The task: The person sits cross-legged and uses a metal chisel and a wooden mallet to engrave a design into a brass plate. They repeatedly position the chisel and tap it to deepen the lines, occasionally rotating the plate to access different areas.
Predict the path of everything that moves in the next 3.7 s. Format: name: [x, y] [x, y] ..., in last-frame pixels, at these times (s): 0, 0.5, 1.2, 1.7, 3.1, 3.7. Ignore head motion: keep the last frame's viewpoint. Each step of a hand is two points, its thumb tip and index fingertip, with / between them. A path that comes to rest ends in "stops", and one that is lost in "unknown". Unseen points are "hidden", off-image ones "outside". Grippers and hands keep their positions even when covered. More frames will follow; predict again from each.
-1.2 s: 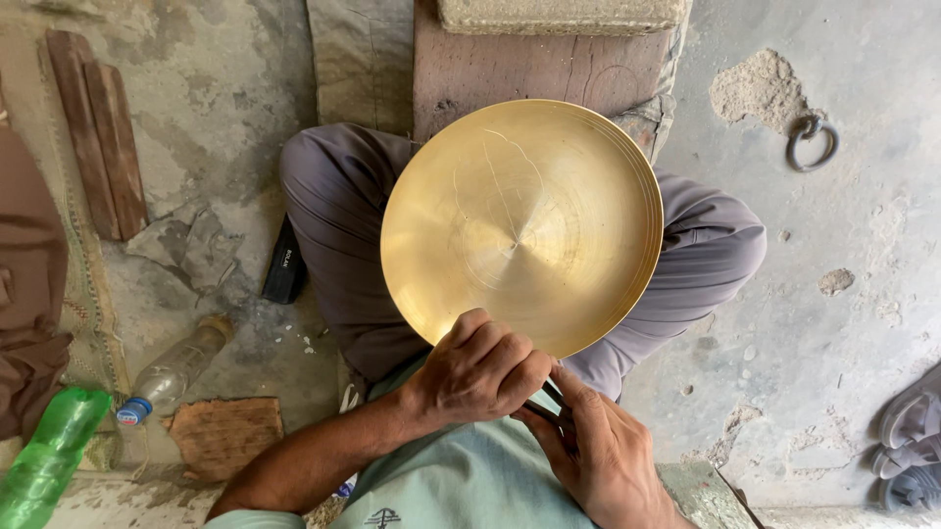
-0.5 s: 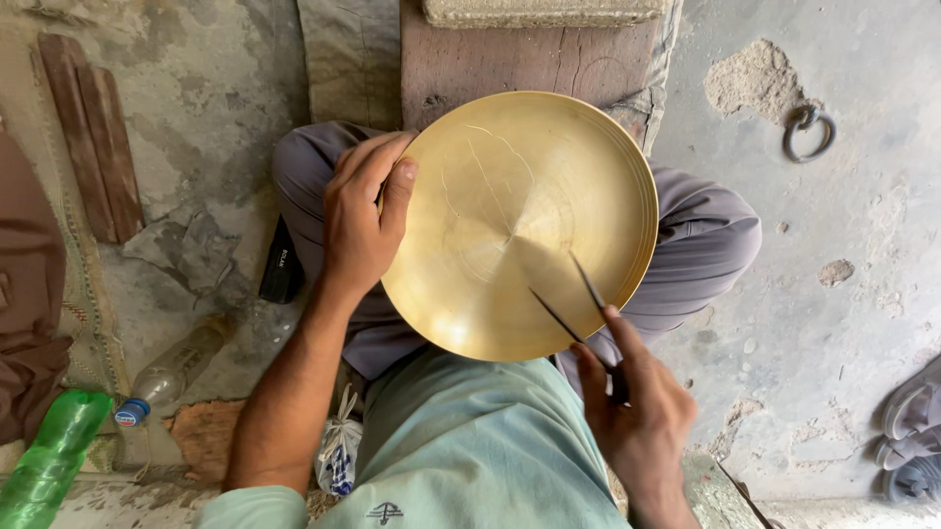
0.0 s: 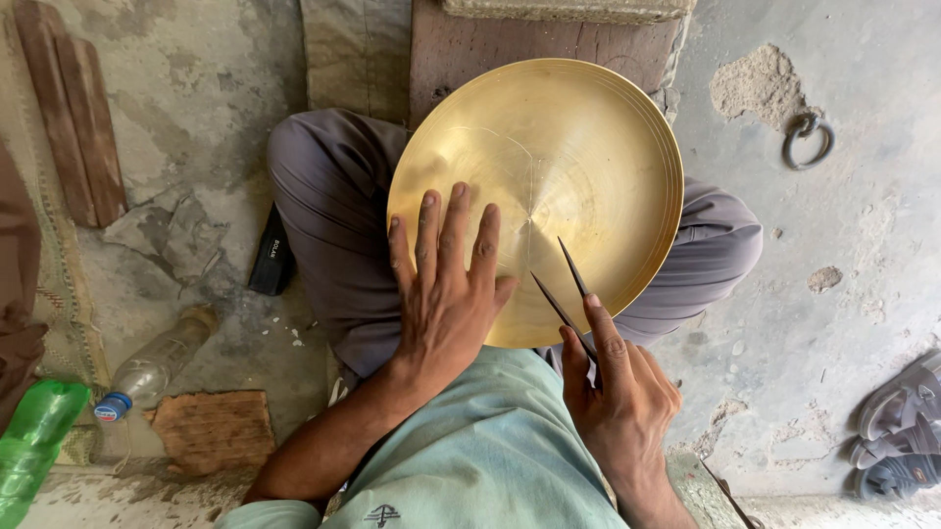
dark metal divider compass: [576, 309] [566, 298] [568, 297] [571, 285] [569, 269] [563, 263]
left hand: [511, 279]/[490, 212] [522, 279]/[484, 206] [525, 274]/[484, 205] [523, 273]/[483, 206] [544, 280]/[551, 220] [548, 276]/[543, 212]
right hand: [570, 333]/[598, 293] [560, 326]/[583, 284] [563, 324]/[585, 280] [559, 315]/[585, 263] [559, 299]/[574, 244] [557, 291]/[565, 232]

